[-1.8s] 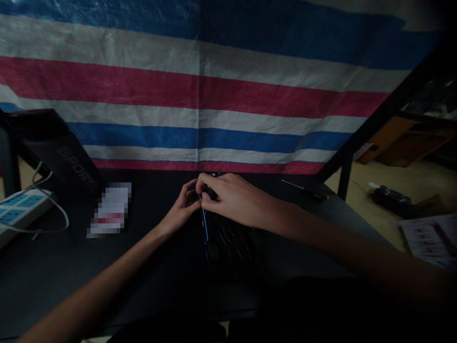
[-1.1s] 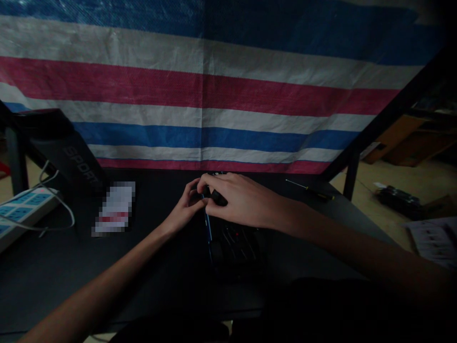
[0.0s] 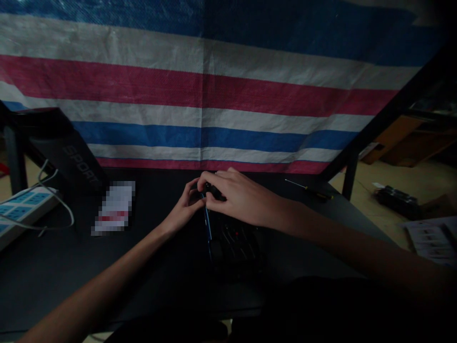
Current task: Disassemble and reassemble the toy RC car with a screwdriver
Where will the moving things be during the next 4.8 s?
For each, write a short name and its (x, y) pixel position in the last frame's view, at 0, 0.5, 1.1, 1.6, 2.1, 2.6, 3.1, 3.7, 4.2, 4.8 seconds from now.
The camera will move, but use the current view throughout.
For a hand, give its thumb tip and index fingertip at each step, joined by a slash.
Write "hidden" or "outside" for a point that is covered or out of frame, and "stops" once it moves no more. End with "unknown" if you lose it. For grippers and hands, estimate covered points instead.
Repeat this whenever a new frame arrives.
black toy car chassis with circuit board: (232, 230) (232, 229) (232, 229) (232, 230) (233, 229) (233, 229) (234, 230) (234, 230) (231, 226) (230, 220)
black-handled screwdriver: (214, 191) (216, 191) (214, 191) (215, 195) (215, 191) (214, 193) (212, 193) (211, 187) (216, 187) (272, 199)
right hand: (204, 197)/(201, 197) (206, 193)/(208, 198) (204, 196)/(203, 192) (210, 200)/(204, 196) (211, 196)/(206, 189) (223, 198)/(213, 203) (199, 193)/(198, 188) (216, 194)/(195, 189) (219, 198)/(196, 182) (260, 183)/(255, 177)

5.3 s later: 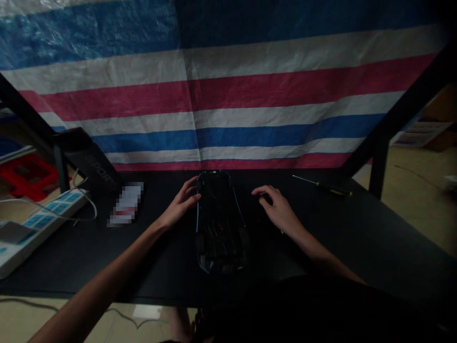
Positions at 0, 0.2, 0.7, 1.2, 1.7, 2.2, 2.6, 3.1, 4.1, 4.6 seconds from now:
black toy car chassis with circuit board: (219, 217) (219, 214) (219, 212) (219, 213) (221, 214) (222, 219) (228, 221) (233, 219) (234, 224) (221, 225)
black-handled screwdriver: (268, 206) (269, 204) (269, 209) (268, 214) stops
left hand: (200, 194)/(199, 177) (198, 193)/(199, 177) (198, 194)/(198, 178) (197, 198)/(199, 178) (199, 188)/(201, 178) (198, 198)/(203, 183) (201, 204)/(199, 178) (203, 201)/(199, 177) (197, 198)/(201, 181) (195, 198)/(203, 185)
right hand: (260, 198)/(252, 195) (262, 200)/(254, 195) (261, 202)/(252, 199) (262, 200)/(254, 196) (267, 190)/(268, 195) (200, 183)/(216, 170) (192, 189)/(211, 170) (195, 183)/(208, 169) (191, 190)/(205, 173) (253, 203)/(257, 199)

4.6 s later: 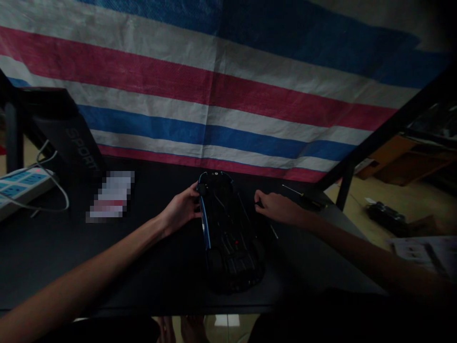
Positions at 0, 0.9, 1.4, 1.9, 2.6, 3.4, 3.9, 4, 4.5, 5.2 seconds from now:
black-handled screwdriver: (268, 219) (228, 190) (226, 194) (225, 189) stops
left hand: (202, 196)/(210, 184) (213, 202)/(212, 181) stops
right hand: (254, 207)/(258, 203) (218, 191)/(222, 194) (216, 198)/(212, 194) (218, 196)/(215, 194) (215, 196)/(214, 198) (217, 193)/(212, 193) (216, 196)/(213, 195) (216, 194)/(212, 193) (215, 195)/(213, 197) (214, 193)/(217, 194)

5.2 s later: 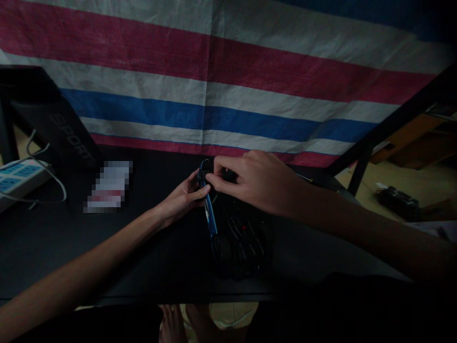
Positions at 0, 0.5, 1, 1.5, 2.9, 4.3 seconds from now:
black-handled screwdriver: (226, 176) (223, 176) (227, 174) (236, 174) (266, 206) (266, 206)
left hand: (214, 191)/(213, 169) (214, 192)/(213, 170) (214, 189)/(213, 169) (214, 189)/(213, 167) (213, 188)/(211, 166) (209, 186)/(203, 161)
right hand: (213, 180)/(216, 181) (213, 180)/(209, 177) (230, 180)/(220, 187) (241, 189)/(228, 184) (243, 177)/(240, 173) (201, 178)/(210, 161)

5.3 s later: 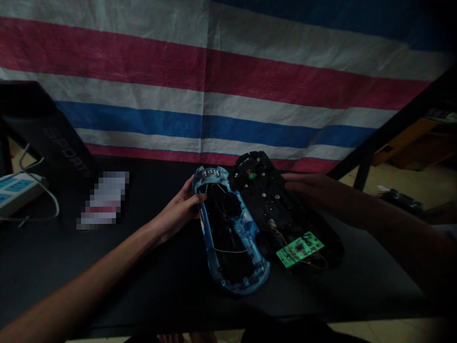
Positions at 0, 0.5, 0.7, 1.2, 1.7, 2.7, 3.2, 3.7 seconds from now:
blue toy car body shell: (228, 227) (223, 224) (226, 225) (228, 215) stops
black toy car chassis with circuit board: (281, 210) (273, 211) stops
left hand: (208, 196)/(204, 173) (206, 192)/(206, 173) (207, 191)/(205, 172) (211, 183)/(211, 175) stops
right hand: (281, 186)/(266, 182) (283, 196)/(274, 189) (279, 199)/(270, 193) stops

